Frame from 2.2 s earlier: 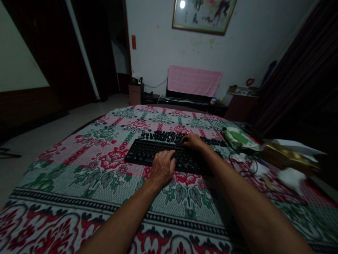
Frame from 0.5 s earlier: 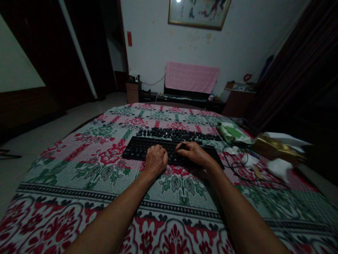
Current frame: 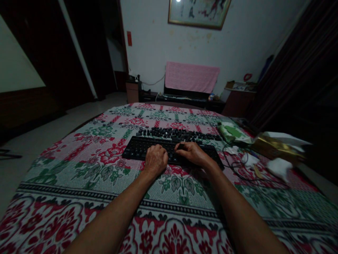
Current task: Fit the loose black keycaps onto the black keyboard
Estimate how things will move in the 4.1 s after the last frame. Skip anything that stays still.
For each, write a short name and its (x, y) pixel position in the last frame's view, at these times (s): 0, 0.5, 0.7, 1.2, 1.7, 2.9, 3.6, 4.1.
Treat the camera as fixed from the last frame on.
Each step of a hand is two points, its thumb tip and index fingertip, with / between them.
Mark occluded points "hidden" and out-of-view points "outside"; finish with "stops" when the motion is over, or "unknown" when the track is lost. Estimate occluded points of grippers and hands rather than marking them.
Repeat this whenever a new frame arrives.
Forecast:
small black-handled screwdriver: (181, 147) (178, 147) (179, 147) (181, 145) (187, 143) (185, 144) (190, 140) (180, 149)
left hand: (166, 153)/(165, 154) (166, 153)/(165, 154) (166, 153)/(166, 152) (170, 156)/(171, 153) stops
right hand: (177, 151)/(174, 152) (176, 151)/(173, 153) (174, 148)/(175, 153) (176, 146)/(175, 154) (181, 141)/(179, 150) (178, 144)/(175, 149) (184, 143)/(182, 141) (173, 155)/(173, 154)

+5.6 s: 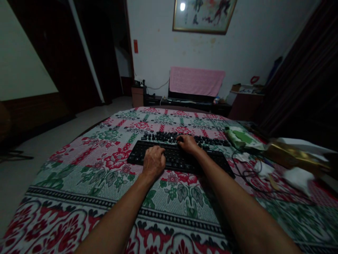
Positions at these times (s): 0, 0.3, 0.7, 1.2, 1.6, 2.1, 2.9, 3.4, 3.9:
small black-handled screwdriver: (180, 139) (178, 139) (184, 136) (208, 133) (201, 144) (190, 150) (185, 156) (189, 150) (188, 150)
left hand: (162, 154)/(165, 152) (162, 154)/(165, 152) (162, 155)/(165, 152) (172, 160)/(170, 159) (171, 170)/(171, 158) (175, 172)/(175, 162) (175, 172)/(175, 162) (176, 173)/(175, 162) (178, 164)/(179, 158)
right hand: (179, 142)/(176, 140) (177, 143)/(173, 140) (180, 137)/(179, 137) (202, 130)/(196, 136) (192, 143)/(193, 148) (185, 155)/(183, 154) (182, 161)/(179, 162) (184, 154)/(184, 155) (183, 153)/(182, 154)

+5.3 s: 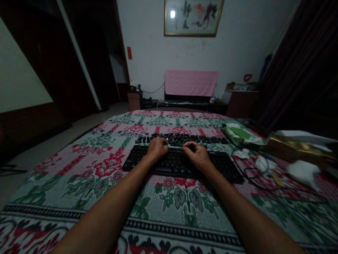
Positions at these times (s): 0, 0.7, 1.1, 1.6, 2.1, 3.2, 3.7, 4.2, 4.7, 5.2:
black keycap: (165, 143) (169, 145) (174, 148) (174, 148) hidden hidden hidden hidden hidden hidden
left hand: (165, 146)/(166, 142) (169, 142)/(171, 143) (172, 148)/(170, 153) (172, 148)/(176, 145) (173, 150)/(171, 150) (165, 148)/(164, 146) (164, 149)/(165, 147) (164, 148)/(163, 151) (165, 148)/(164, 145) (167, 146)/(166, 144)

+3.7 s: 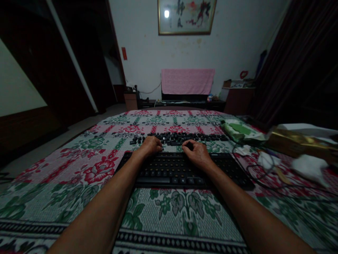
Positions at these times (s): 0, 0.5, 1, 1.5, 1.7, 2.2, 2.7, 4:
small black-handled screwdriver: (189, 146) (190, 146) (189, 146) (189, 146) (189, 146) (189, 146) (189, 147) (179, 156)
left hand: (161, 149)/(162, 147) (160, 148)/(159, 151) (161, 148)/(161, 145) (163, 146)/(162, 144) (164, 146)/(164, 144) (164, 145)/(164, 143) (164, 146)/(165, 143) (167, 155)/(168, 154)
right hand: (185, 147)/(182, 147) (185, 147)/(182, 147) (185, 147)/(182, 147) (185, 147)/(182, 147) (184, 147)/(182, 148) (185, 148)/(182, 147) (184, 148)/(182, 148) (173, 166)/(171, 165)

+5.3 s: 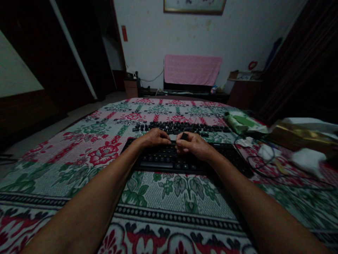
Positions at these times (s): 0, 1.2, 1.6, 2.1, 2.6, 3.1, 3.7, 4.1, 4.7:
small black-handled screwdriver: (184, 137) (189, 135) (196, 132) (194, 132) (185, 134) (185, 134) (179, 142) (174, 145) (176, 139)
black keycap: hidden (178, 147) (168, 141) (159, 136) (163, 133) (163, 133) hidden hidden hidden
left hand: (171, 143)/(171, 143) (177, 149)/(177, 148) (177, 152)/(177, 148) (158, 135)/(156, 134) (161, 134)/(161, 132) (162, 134)/(163, 131) (161, 140)/(161, 141) (161, 140)/(161, 141) (164, 140)/(162, 143)
right hand: (176, 142)/(178, 141) (181, 138)/(182, 137) (186, 133)/(188, 132) (185, 133)/(186, 133) (177, 135)/(176, 135) (177, 135)/(177, 135) (171, 149)/(170, 148) (168, 152)/(166, 152) (169, 145)/(170, 144)

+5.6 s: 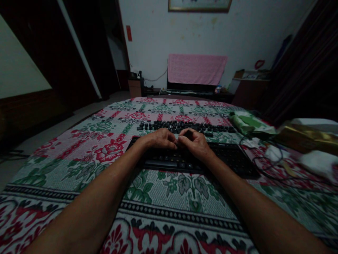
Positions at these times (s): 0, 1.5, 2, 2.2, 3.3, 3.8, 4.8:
left hand: (176, 148)/(174, 149) (161, 134)/(159, 134) (169, 141)/(169, 140) (168, 137)/(169, 139) (156, 136)/(157, 131) (160, 134)/(161, 132) (162, 133)/(163, 130)

